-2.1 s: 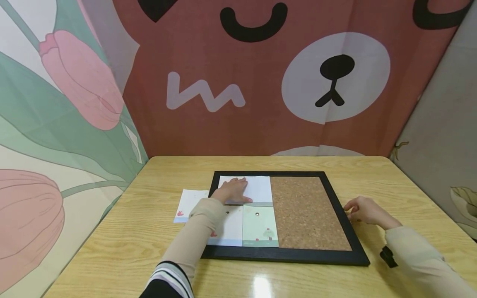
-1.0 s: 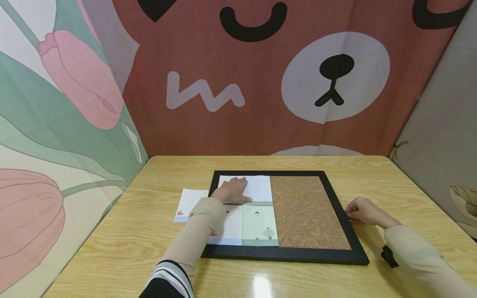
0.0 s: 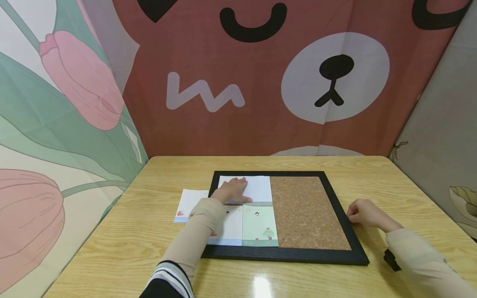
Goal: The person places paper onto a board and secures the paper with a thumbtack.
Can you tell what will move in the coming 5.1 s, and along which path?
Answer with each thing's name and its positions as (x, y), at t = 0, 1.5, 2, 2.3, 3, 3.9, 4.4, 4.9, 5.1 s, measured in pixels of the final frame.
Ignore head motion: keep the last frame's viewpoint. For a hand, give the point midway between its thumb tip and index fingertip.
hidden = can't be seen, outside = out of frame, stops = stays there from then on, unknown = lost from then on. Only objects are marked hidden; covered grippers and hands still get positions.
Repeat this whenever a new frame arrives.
small metal thumbtack: (348, 217) (323, 198) (310, 194) (304, 192) (293, 190) (275, 184) (269, 183) (265, 181) (263, 180)
right hand: (352, 221) (325, 200) (314, 197) (306, 194) (295, 191) (277, 187) (270, 184) (267, 182) (266, 182)

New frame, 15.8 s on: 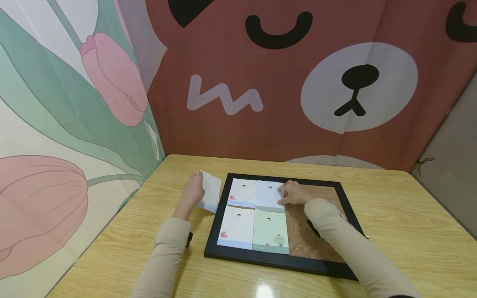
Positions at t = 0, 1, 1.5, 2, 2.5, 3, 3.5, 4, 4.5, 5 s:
white note paper with red motif and blue border: (209, 192) (216, 178) (234, 184) (248, 192) (260, 201) (270, 210) (279, 219) (287, 222) (295, 223) (298, 227)
left hand: (202, 179) (209, 168) (226, 172) (240, 180) (251, 188) (263, 199) (271, 204) (277, 207) (285, 210) (287, 216)
right hand: (280, 197) (280, 197) (283, 202) (285, 200) (288, 205) (293, 209) (300, 209) (304, 210) (306, 208) (308, 208)

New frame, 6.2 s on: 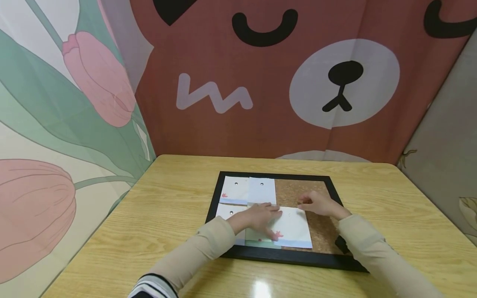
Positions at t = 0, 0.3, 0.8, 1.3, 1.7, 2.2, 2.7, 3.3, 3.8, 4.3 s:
small metal thumbtack: hidden hidden hidden hidden hidden hidden hidden (354, 225) (353, 222) (351, 214)
right hand: (300, 203) (301, 204) (302, 204) (306, 203) (318, 198) (350, 202) (357, 224) (359, 228) (358, 223) (355, 215)

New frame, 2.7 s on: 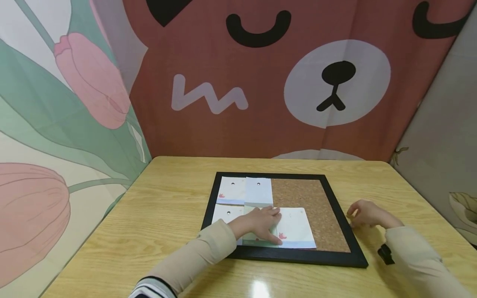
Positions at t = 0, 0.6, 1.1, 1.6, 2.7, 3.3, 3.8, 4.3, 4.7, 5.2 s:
small metal thumbtack: hidden (349, 222) (348, 219) (346, 211) (317, 204) (303, 210) (294, 212) (291, 214) stops
right hand: (353, 221) (355, 225) (354, 220) (350, 212) (319, 205) (304, 211) (296, 214) stops

